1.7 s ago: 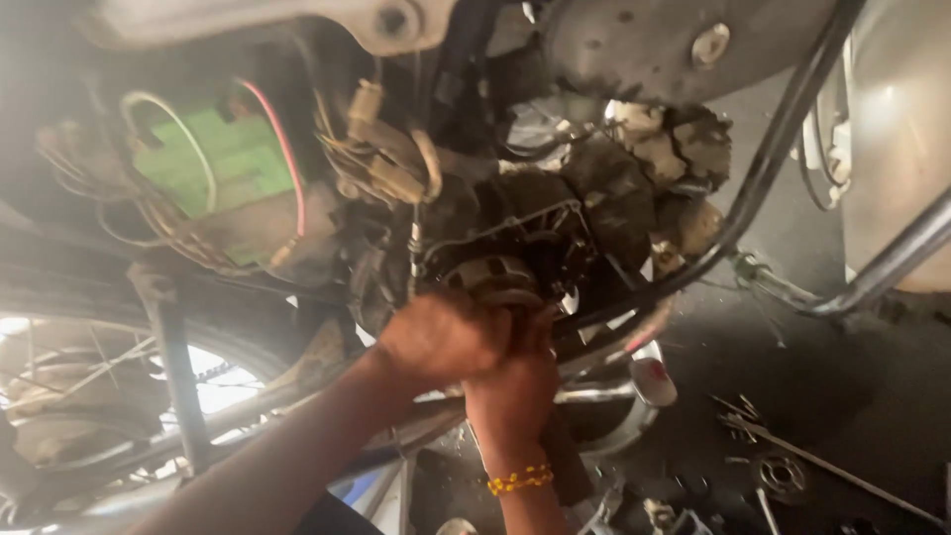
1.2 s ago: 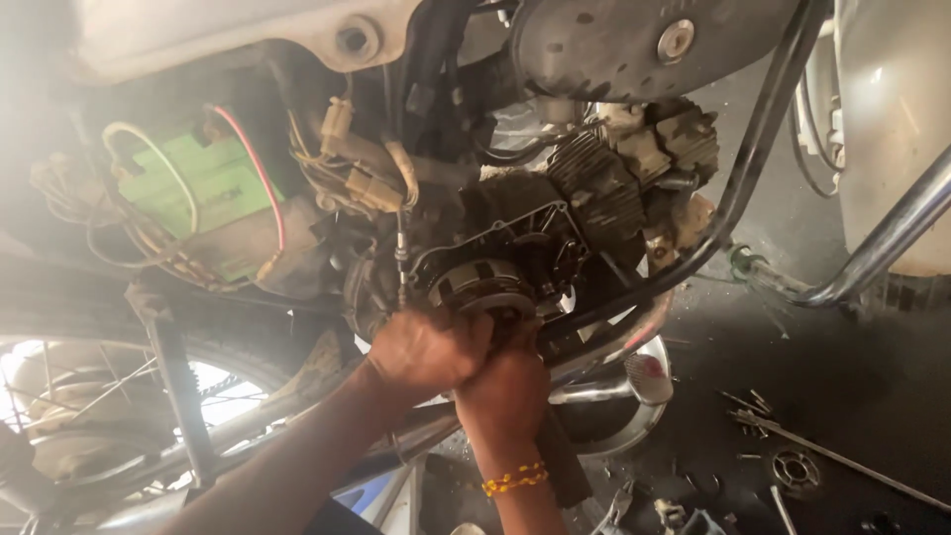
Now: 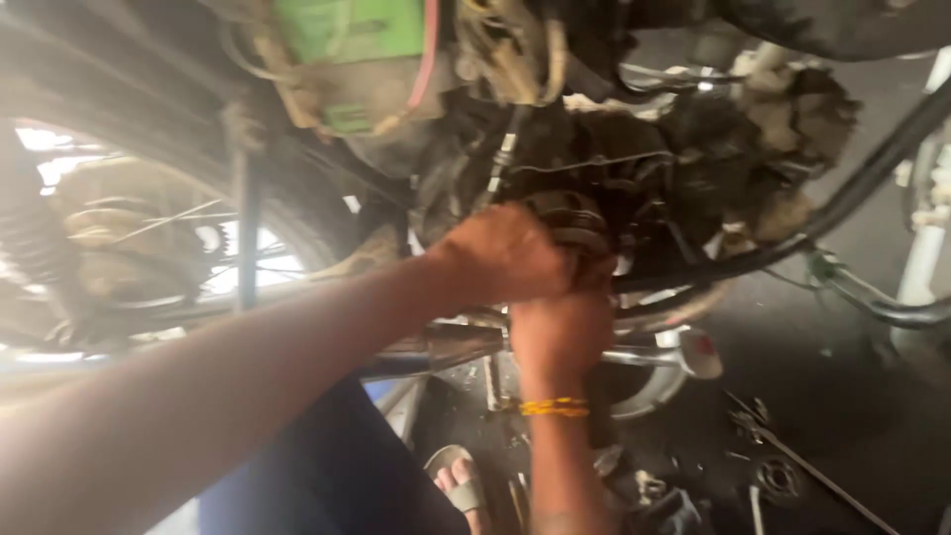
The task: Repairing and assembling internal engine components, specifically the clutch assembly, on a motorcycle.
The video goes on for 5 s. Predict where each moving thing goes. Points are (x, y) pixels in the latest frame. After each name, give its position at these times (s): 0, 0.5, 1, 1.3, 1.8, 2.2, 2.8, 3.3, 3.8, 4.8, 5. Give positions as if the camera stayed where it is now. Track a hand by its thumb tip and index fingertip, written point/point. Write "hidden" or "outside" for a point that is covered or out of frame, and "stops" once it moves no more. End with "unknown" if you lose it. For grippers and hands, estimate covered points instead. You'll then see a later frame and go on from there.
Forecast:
round silver-rimmed clutch hub and plate pack: (568, 256) (566, 249) (565, 241) (566, 250) (557, 254) (560, 265) (547, 369) (537, 437) (526, 366) (574, 276) (569, 276)
left hand: (569, 265)/(572, 247) (549, 261)/(551, 253) (545, 260)/(556, 249) (536, 265)/(547, 252) (525, 274)/(532, 263) (538, 285)/(556, 265) (511, 344)/(511, 333) (507, 409)/(500, 395) (495, 358)/(495, 356) (550, 290)/(552, 277) (552, 286)/(557, 275)
right hand: (522, 271)/(564, 271) (521, 269)/(565, 263) (523, 269)/(572, 255) (513, 276)/(595, 240) (505, 284)/(619, 250) (509, 290)/(630, 266) (615, 410)/(632, 351) (610, 419)/(590, 381) (579, 351)/(596, 324) (511, 304)/(617, 269) (516, 303)/(608, 267)

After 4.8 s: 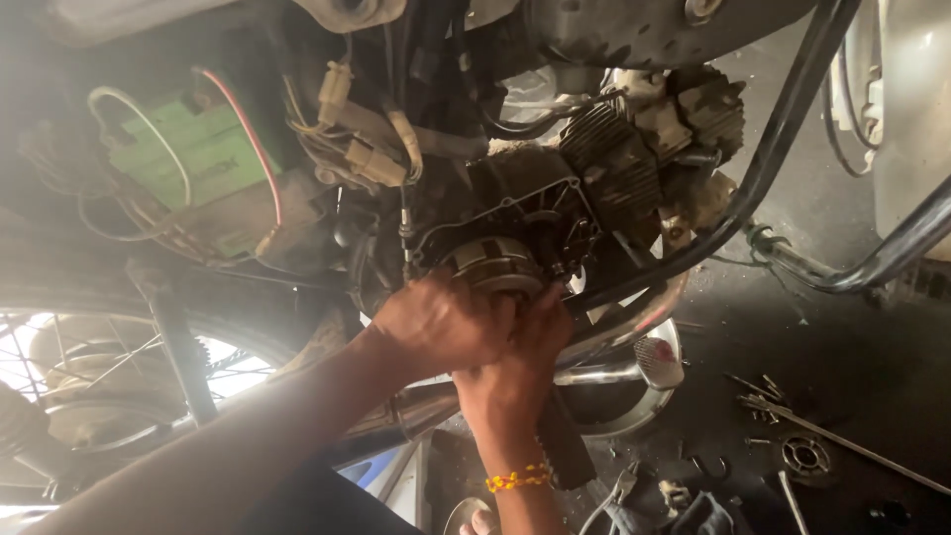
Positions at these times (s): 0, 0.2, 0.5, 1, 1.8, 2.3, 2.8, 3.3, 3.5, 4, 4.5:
right hand: (450, 341)/(539, 284) (457, 337)/(531, 284) (456, 331)/(553, 284) (460, 327)/(552, 282) (480, 333)/(551, 277) (465, 330)/(548, 287) (466, 324)/(549, 284) (474, 310)/(529, 289) (462, 319)/(512, 298) (460, 322)/(520, 292) (452, 337)/(558, 288)

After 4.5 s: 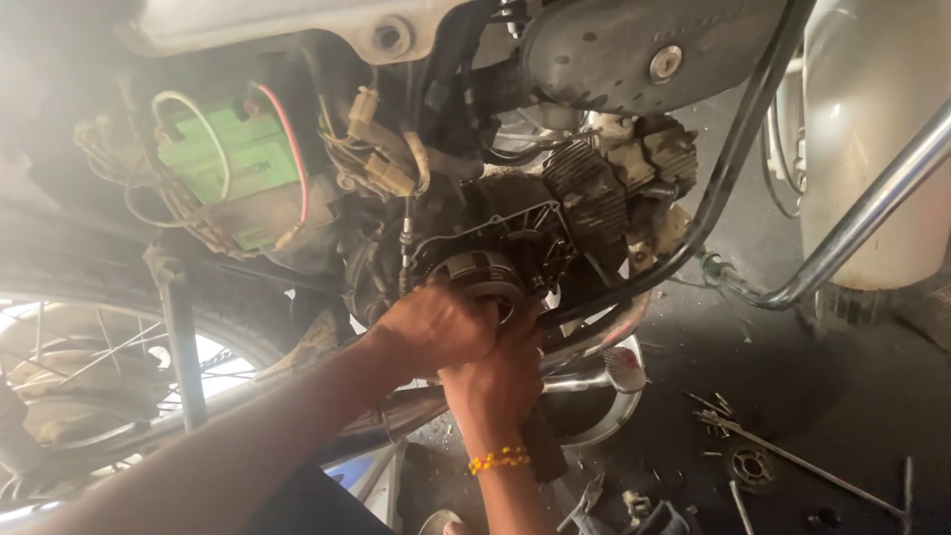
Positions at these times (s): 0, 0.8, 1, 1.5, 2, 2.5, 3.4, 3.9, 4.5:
round silver-rimmed clutch hub and plate pack: (481, 303) (481, 340) (468, 366) (456, 450) (456, 513) (459, 405) (473, 428) (493, 335) (488, 321)
left hand: (468, 327)/(465, 318) (453, 357)/(451, 343) (437, 367)/(433, 356) (422, 451)/(416, 434) (417, 522)/(402, 503) (419, 397)/(405, 402) (423, 425)/(417, 413) (459, 366)/(460, 353) (477, 365)/(476, 347)
right hand: (448, 342)/(541, 301) (438, 369)/(516, 304) (507, 382)/(514, 328) (520, 452)/(495, 392) (532, 497)/(517, 440) (495, 437)/(491, 370) (502, 426)/(498, 406) (478, 376)/(531, 350) (435, 366)/(539, 328)

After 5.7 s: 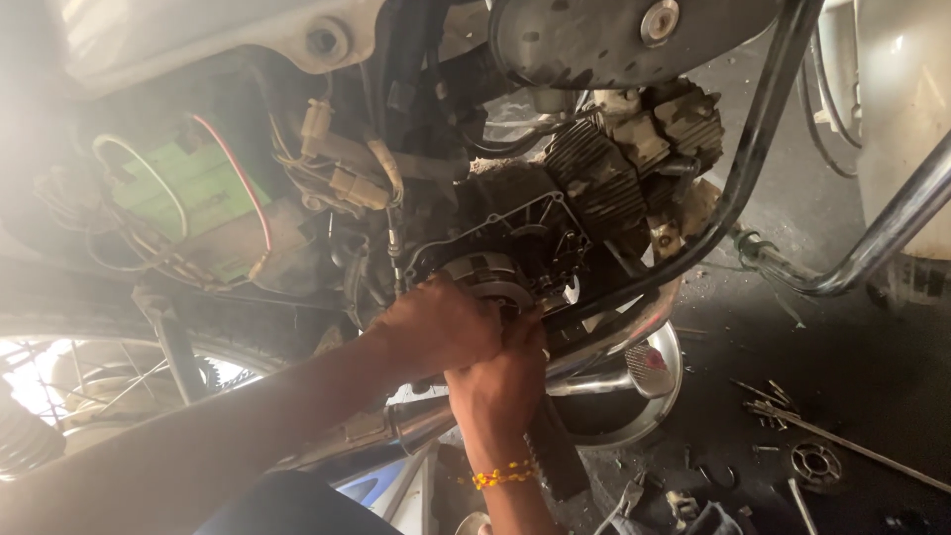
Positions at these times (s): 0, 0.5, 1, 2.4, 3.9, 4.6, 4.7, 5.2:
left hand: (466, 330)/(458, 315) (463, 332)/(464, 315) (486, 335)/(479, 316) (494, 326)/(497, 306) (433, 313)/(431, 301) (430, 303)/(428, 296) (427, 303)/(426, 295) (419, 303)/(419, 296)
right hand: (448, 343)/(537, 304) (456, 330)/(521, 292) (452, 337)/(530, 301) (452, 333)/(505, 288) (460, 312)/(502, 308) (493, 327)/(506, 322) (477, 338)/(517, 296) (473, 331)/(511, 274)

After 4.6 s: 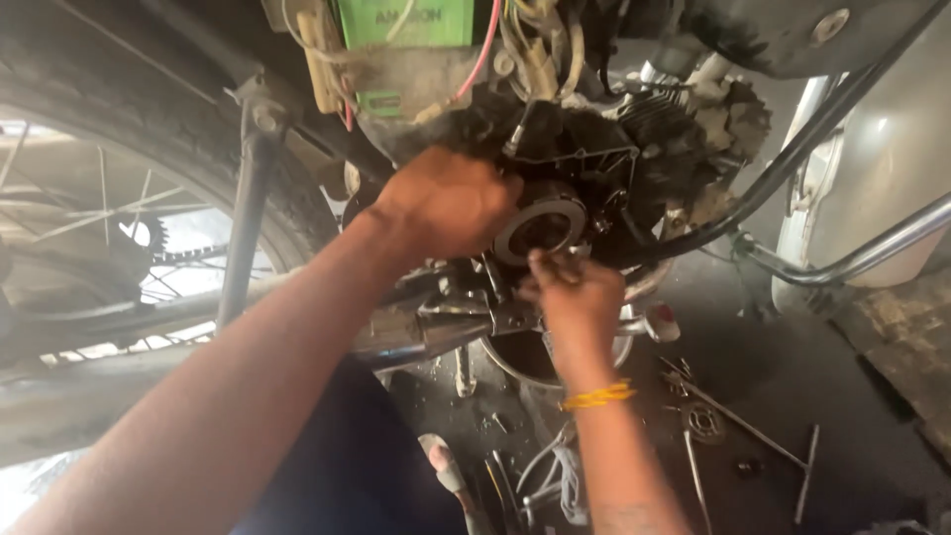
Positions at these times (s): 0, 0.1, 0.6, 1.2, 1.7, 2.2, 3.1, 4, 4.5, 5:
left hand: (495, 210)/(488, 203) (495, 209)/(488, 202) (494, 205)/(487, 199) (489, 212)/(493, 201) (490, 222)/(491, 203) (498, 223)/(486, 208) (493, 230)/(484, 209) (494, 218)/(490, 204) stops
right hand: (537, 250)/(539, 251) (518, 257)/(569, 225) (506, 253)/(569, 204) (508, 257)/(561, 224) (491, 253)/(560, 223) (504, 258)/(555, 240) (541, 243)/(523, 249) (505, 253)/(560, 219) (492, 251)/(567, 213) (503, 258)/(561, 221)

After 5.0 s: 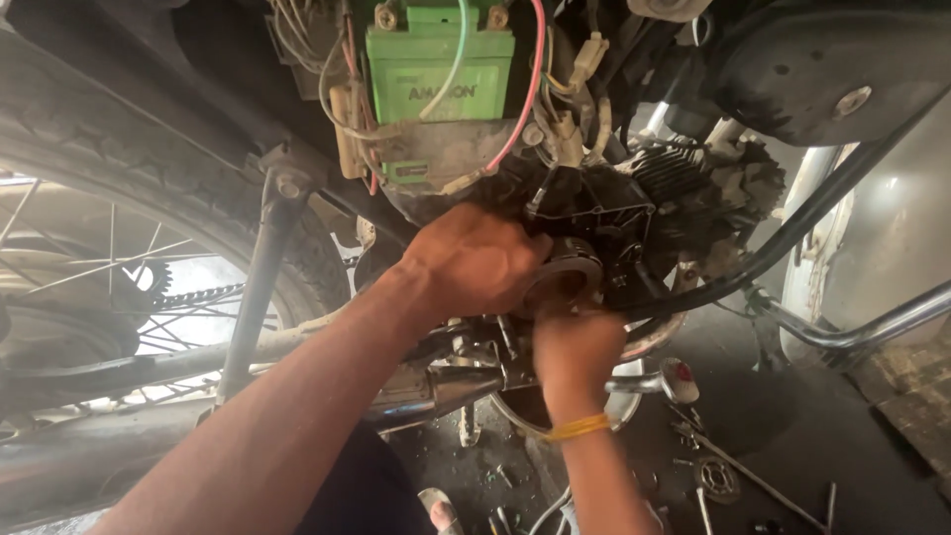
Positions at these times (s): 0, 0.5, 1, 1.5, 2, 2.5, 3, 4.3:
left hand: (525, 270)/(519, 257) (527, 270)/(521, 259) (529, 276)/(510, 263) (520, 271)/(509, 261) (518, 271)/(511, 265) (514, 277)/(510, 268) (531, 304)/(510, 266) (525, 277)/(522, 267)
right hand: (527, 307)/(585, 272) (524, 303)/(593, 271) (529, 306)/(570, 276) (518, 297)/(597, 271) (548, 305)/(578, 284) (510, 313)/(582, 276) (546, 311)/(540, 325) (544, 323)/(543, 325)

